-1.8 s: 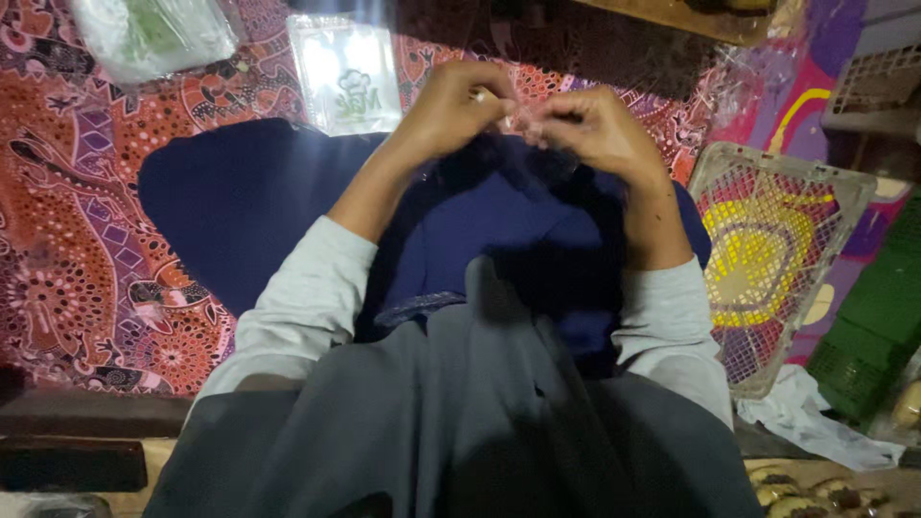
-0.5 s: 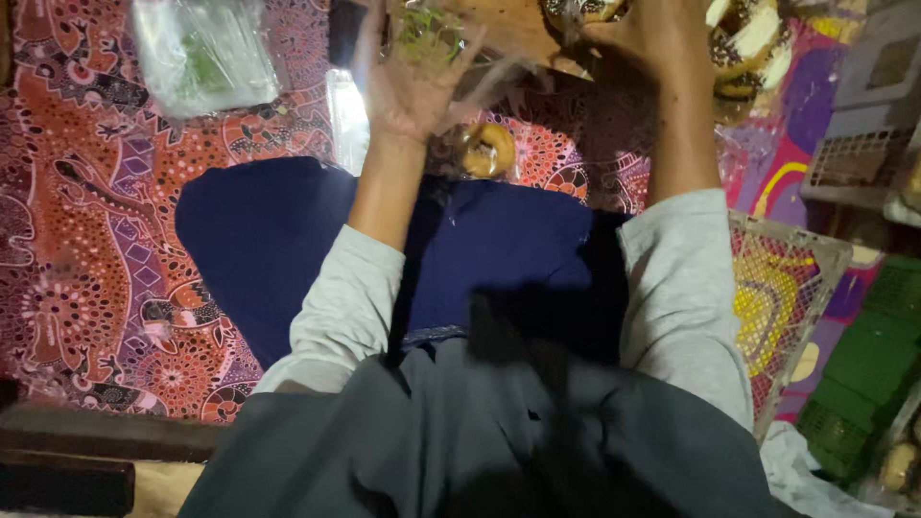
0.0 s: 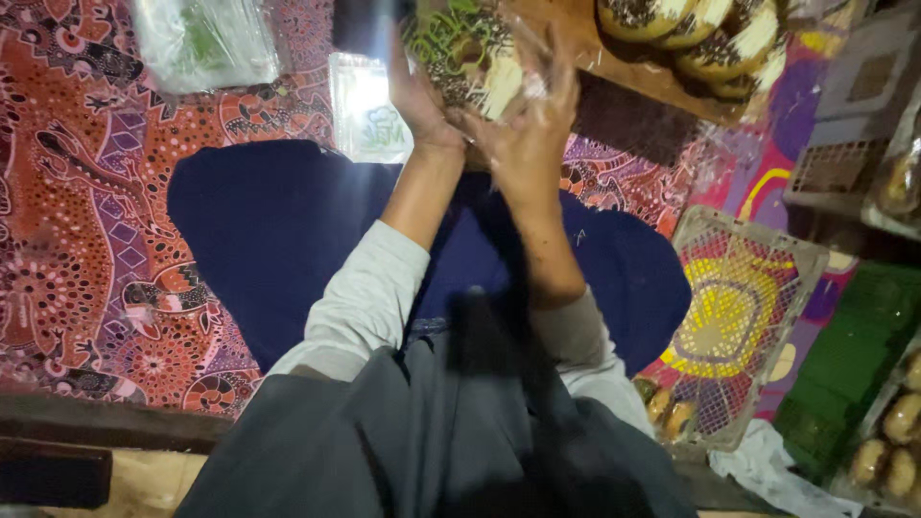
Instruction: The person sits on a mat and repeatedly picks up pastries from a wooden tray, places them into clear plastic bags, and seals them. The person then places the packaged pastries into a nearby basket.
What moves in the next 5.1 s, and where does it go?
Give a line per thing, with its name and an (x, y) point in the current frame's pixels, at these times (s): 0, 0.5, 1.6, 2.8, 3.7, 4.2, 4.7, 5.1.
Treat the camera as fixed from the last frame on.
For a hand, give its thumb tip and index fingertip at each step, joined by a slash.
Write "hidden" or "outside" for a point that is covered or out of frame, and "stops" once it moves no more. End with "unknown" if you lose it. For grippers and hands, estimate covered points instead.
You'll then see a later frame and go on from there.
chocolate sprinkle and cream donut: (472, 65) (390, 79) (181, 306) (336, 173) (516, 139) stops
clear bag with green logo: (460, 50) (401, 86) (205, 274) (345, 170) (511, 139) stops
clear bag with green logo: hidden hidden hidden hidden (424, 119) (476, 80) (533, 161) (525, 117)
left hand: (400, 34)/(444, 4) (453, 164)/(449, 148) (233, 229)/(234, 215) (327, 185)/(325, 194) (418, 88)/(392, 57) (459, 121)/(448, 93) (447, 38)/(457, 3) (399, 73)/outside
right hand: (460, 113)/(528, 44) (423, 110)/(460, 50) (320, 119)/(308, 100) (408, 151)/(408, 147) (437, 92)/(439, 79) (460, 101)/(484, 40) (569, 182)/(559, 143) (531, 133)/(553, 88)

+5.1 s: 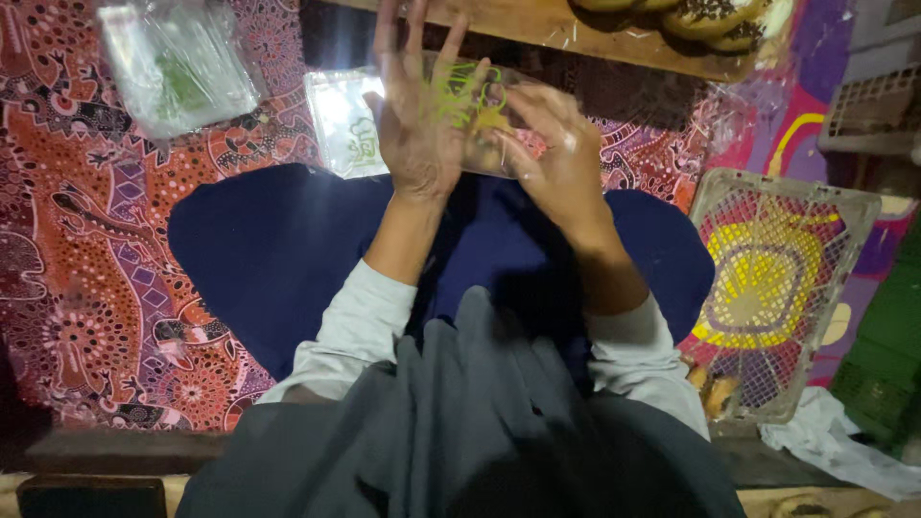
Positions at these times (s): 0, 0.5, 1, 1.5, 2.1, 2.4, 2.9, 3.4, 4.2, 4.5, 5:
chocolate sprinkle and cream donut: (592, 4) (592, 4) (538, 61) (464, 138) (436, 115) (456, 63) (456, 81) (282, 288) (253, 291) (296, 256) (266, 234)
clear bag with green logo: (486, 118) (465, 88) (432, 68) (398, 76) (432, 89) (468, 51) (466, 81) (291, 270) (270, 269) (302, 242) (281, 229)
left hand: (351, 98)/(386, 7) (394, 42)/(392, 34) (375, 41)/(420, 14) (347, 60)/(366, 7) (367, 70)/(375, 31) (479, 117)/(444, 65) (491, 207)/(487, 161) (256, 239)/(263, 226) (239, 265)/(247, 253) (227, 259)/(224, 238) (237, 253)/(252, 262)
right hand: (497, 133)/(510, 85) (543, 164)/(534, 136) unknown

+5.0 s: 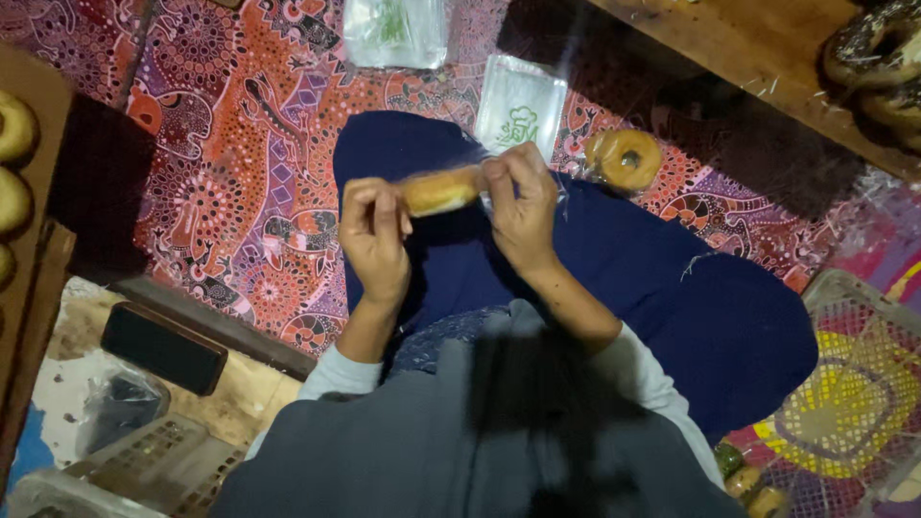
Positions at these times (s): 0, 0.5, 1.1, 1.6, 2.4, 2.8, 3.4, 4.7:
wrapped golden donut: hidden hidden (599, 186) (578, 173) (741, 327) (872, 496) (788, 449) (759, 450)
chocolate sprinkle and cream donut: (629, 158) (629, 158) (628, 172) (609, 159) (815, 346) outside (825, 467) (785, 466)
clear bag with green logo: (625, 158) (625, 158) (613, 174) (594, 162) (787, 332) (912, 517) (825, 467) (785, 466)
chocolate sprinkle and cream donut: (439, 191) (454, 202) (612, 162) (594, 150) (806, 312) outside (849, 491) hidden
clear bag with green logo: (443, 191) (454, 202) (612, 162) (594, 150) (806, 312) outside (849, 491) hidden
left hand: (392, 201)/(399, 213) (426, 225)/(421, 241) (597, 156)/(573, 150) (597, 142)/(583, 138) (799, 300)/(804, 253) (826, 361)/(828, 341) (806, 351)/(808, 341) (752, 422)/(807, 441)
right hand: (490, 173)/(483, 186) (504, 199)/(500, 201) (633, 154)/(646, 153) (635, 139)/(621, 138) (797, 345)/(839, 308) (872, 482)/outside (751, 474)/(757, 480) (815, 497)/(802, 505)

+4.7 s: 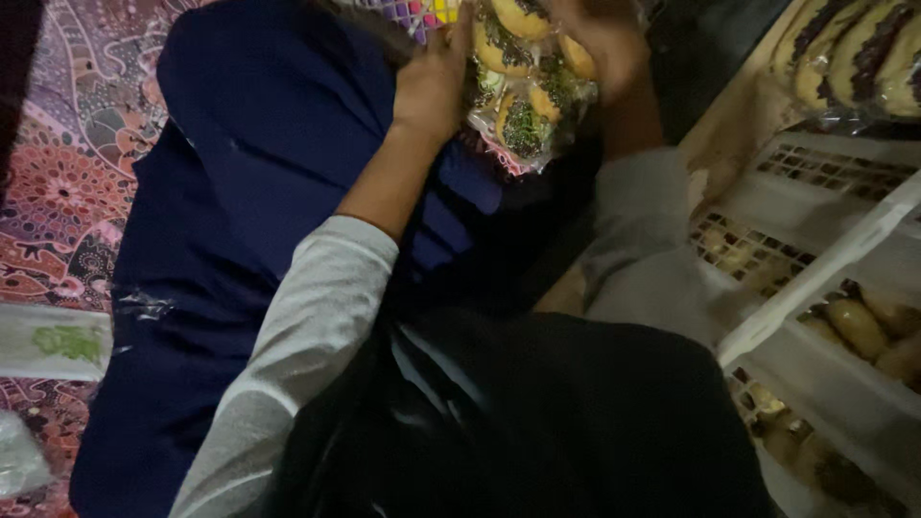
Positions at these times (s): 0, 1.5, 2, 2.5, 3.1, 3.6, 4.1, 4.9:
left hand: (450, 77)/(465, 4) (217, 366)/(215, 358) (139, 350)/(129, 344) (156, 360)/(143, 351) (153, 349)/(129, 336) (249, 338)/(243, 315) (273, 329)/(271, 301) (276, 325)/(276, 300)
right hand: outside/(571, 5) (75, 251)/(39, 234) (176, 298)/(148, 310) (170, 273)/(166, 247) (116, 211)/(133, 181) (92, 148)/(102, 129) (59, 193)/(32, 178) (80, 92)/(84, 81)

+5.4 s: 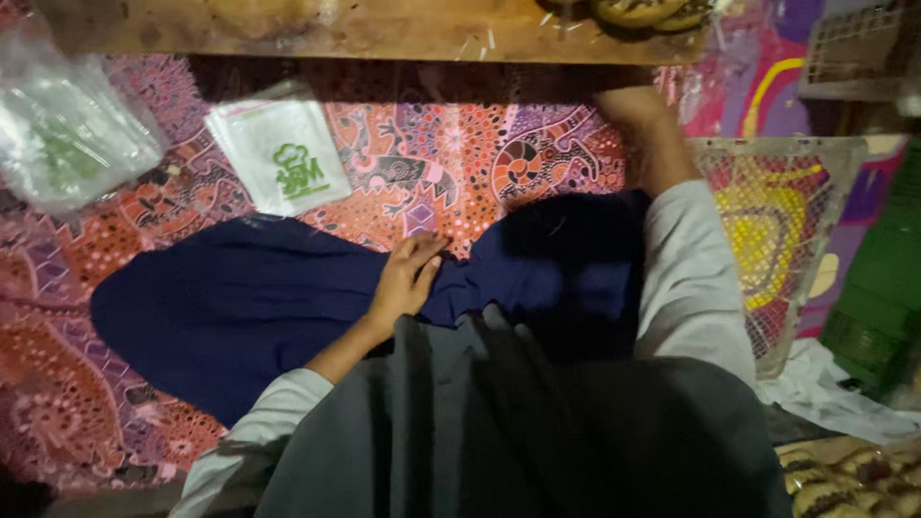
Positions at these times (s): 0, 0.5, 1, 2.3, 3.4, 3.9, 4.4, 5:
chocolate sprinkle and cream donut: outside outside outside outside (435, 103) (279, 59) (125, 228) (3, 457)
clear bag with green logo: hidden hidden (246, 126) (227, 108) (124, 88) (51, 131) outside outside
left hand: (437, 262)/(444, 240) (407, 236)/(408, 225) (289, 102)/(287, 83) (319, 29)/(318, 13) (226, 37)/outside (353, 111)/(306, 56) (282, 241)/(259, 219) (144, 306)/(144, 289)
right hand: (587, 112)/(594, 104) (574, 101)/(591, 103) (448, 106)/(452, 90) (500, 3)/outside (431, 138)/(461, 38) (329, 104)/(364, 19) (261, 206)/(244, 126) (122, 330)/(79, 329)

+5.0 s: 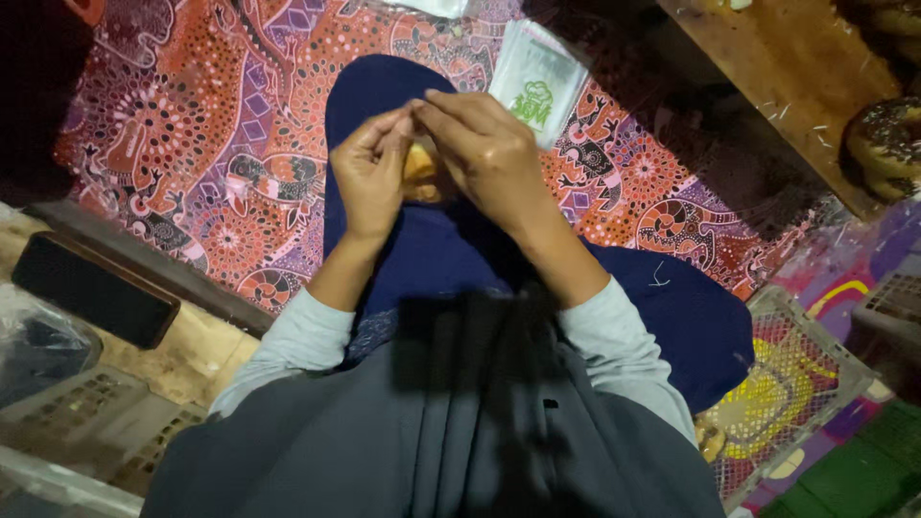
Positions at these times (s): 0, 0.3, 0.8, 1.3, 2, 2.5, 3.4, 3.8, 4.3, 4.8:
chocolate sprinkle and cream donut: (419, 165) (428, 138) (439, 127) (471, 47) (647, 120) (747, 154) stops
clear bag with green logo: (419, 155) (407, 115) (454, 97) (484, 38) (649, 117) (747, 154) stops
clear bag with green logo: hidden hidden hidden hidden (552, 64) (569, 84) (737, 77) (744, 103) (815, 141) (745, 83)
left hand: (405, 123)/(412, 110) (416, 122)/(422, 112) (392, 99)/(377, 73) (362, 83)/(369, 97) (558, 46)/(566, 10) (581, 79)/(580, 24) (708, 76)/(721, 55) (724, 77)/(731, 64) (784, 141)/(806, 123) (754, 4)/(766, 0)
right hand: (429, 132)/(419, 106) (467, 97)/(465, 46) (453, 154)/(448, 119) (490, 71)/(486, 88) (640, 117)/(646, 108) (595, 69)/(603, 59) (766, 92)/(762, 77) (809, 107)/(817, 96) (766, 144)/(841, 87) unknown

